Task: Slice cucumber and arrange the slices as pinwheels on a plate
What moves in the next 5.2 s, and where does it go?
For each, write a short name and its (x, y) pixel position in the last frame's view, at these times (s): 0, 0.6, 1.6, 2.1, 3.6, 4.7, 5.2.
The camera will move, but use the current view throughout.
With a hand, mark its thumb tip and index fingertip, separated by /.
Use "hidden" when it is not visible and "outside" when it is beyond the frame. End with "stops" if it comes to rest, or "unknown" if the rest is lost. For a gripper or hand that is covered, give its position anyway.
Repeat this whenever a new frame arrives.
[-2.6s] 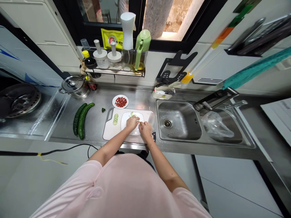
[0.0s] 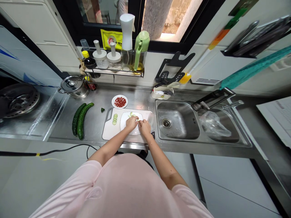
thin cucumber slice: (114, 122) (114, 122) (114, 122) (114, 122) (127, 119) stops
left hand: (138, 121)/(138, 119) (137, 122)/(138, 119) (132, 125)/(132, 124) (113, 124)/(111, 123) (126, 119)/(124, 118) (128, 118)/(129, 116) (128, 120)/(126, 113)
right hand: (140, 124)/(139, 123) (141, 124)/(140, 123) (139, 125)/(138, 124) (140, 128)/(138, 126) (130, 119)/(129, 116) (130, 119)/(130, 121) (130, 120)/(130, 122)

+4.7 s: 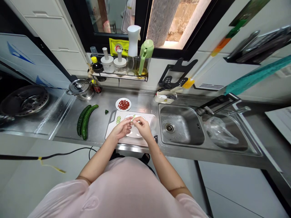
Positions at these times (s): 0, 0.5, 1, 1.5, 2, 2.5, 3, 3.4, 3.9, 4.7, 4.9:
thin cucumber slice: (131, 121) (132, 120) (132, 120) (132, 120) (133, 120) (136, 120) (140, 123) (141, 123) stops
left hand: (131, 120)/(133, 118) (131, 122)/(130, 115) (132, 123)/(131, 115) (133, 122)/(131, 116) (133, 122)/(132, 116) (134, 123)/(134, 120) (138, 125)/(139, 124) (138, 125)/(140, 124) (139, 125)/(139, 123) (141, 126)/(141, 126) (140, 126)/(141, 126)
right hand: (134, 121)/(133, 123) (134, 122)/(134, 124) (134, 122)/(134, 124) (134, 122)/(134, 124) (135, 121)/(135, 123) (140, 121)/(139, 122) (143, 123)/(143, 124) (144, 123)/(143, 124) (143, 123)/(143, 123) (146, 124)/(147, 124) (146, 124)/(147, 124)

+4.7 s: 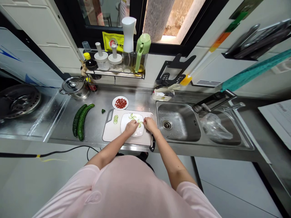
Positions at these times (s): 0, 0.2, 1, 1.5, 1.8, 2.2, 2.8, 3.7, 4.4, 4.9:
thin cucumber slice: (115, 122) (115, 122) (115, 122) (115, 122) (115, 122) (115, 122) (115, 122) (115, 122) (117, 120) (127, 119)
left hand: (139, 125)/(139, 125) (138, 125)/(139, 124) (139, 125)/(139, 125) (138, 124)/(139, 124) (137, 124)/(139, 123) (137, 125)/(139, 125) (137, 125)/(139, 124) (115, 123)/(112, 122) (117, 120)/(115, 119) (126, 118)/(125, 116)
right hand: (144, 122)/(144, 122) (144, 122)/(144, 122) (144, 122)/(145, 123) (144, 122)/(145, 122) (144, 122)/(145, 122) (144, 122)/(145, 122) (144, 122)/(144, 122) (142, 126)/(140, 127) (141, 126)/(140, 127) (133, 120)/(131, 118)

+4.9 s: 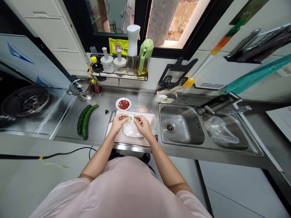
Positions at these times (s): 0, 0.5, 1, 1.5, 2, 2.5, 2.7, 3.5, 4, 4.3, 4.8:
thin cucumber slice: (130, 119) (133, 119) (134, 116) (134, 116) (135, 119) (135, 119) (136, 119) (136, 126) (135, 131) stops
left hand: (129, 118)/(128, 116) (131, 116)/(130, 114) (133, 116)/(133, 114) (134, 117)/(132, 111) (136, 117)/(133, 110) (136, 120)/(134, 112) (136, 120)/(135, 113) (135, 123)/(136, 117) (132, 130)/(134, 126) stops
right hand: (136, 120)/(134, 118) (136, 118)/(135, 119) (136, 118)/(135, 119) (136, 118)/(135, 119) (137, 119)/(138, 121) (137, 120)/(137, 122) (137, 120)/(137, 123) (137, 125)/(137, 127) (136, 132)/(136, 134) stops

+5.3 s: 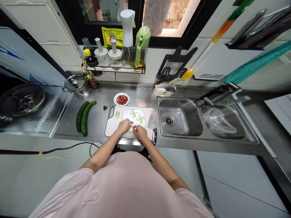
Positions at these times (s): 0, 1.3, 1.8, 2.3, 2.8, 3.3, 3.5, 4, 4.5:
thin cucumber slice: (117, 116) (117, 116) (117, 116) (117, 115) (117, 114) (124, 110) (127, 109) (132, 108) (132, 109)
left hand: (132, 126)/(133, 123) (131, 125)/(133, 122) (118, 116)/(116, 114) (118, 116)/(115, 115) (117, 116)/(117, 115) (124, 111)/(122, 110) (127, 109)/(124, 108) (130, 110)/(128, 108) (133, 111)/(130, 109)
right hand: (135, 129)/(134, 128) (134, 128)/(134, 125) (135, 128)/(134, 125) (135, 128)/(135, 125) (136, 127)/(135, 125) (136, 121)/(135, 119) (136, 116)/(135, 114) (136, 109)/(134, 107) (133, 110)/(132, 111)

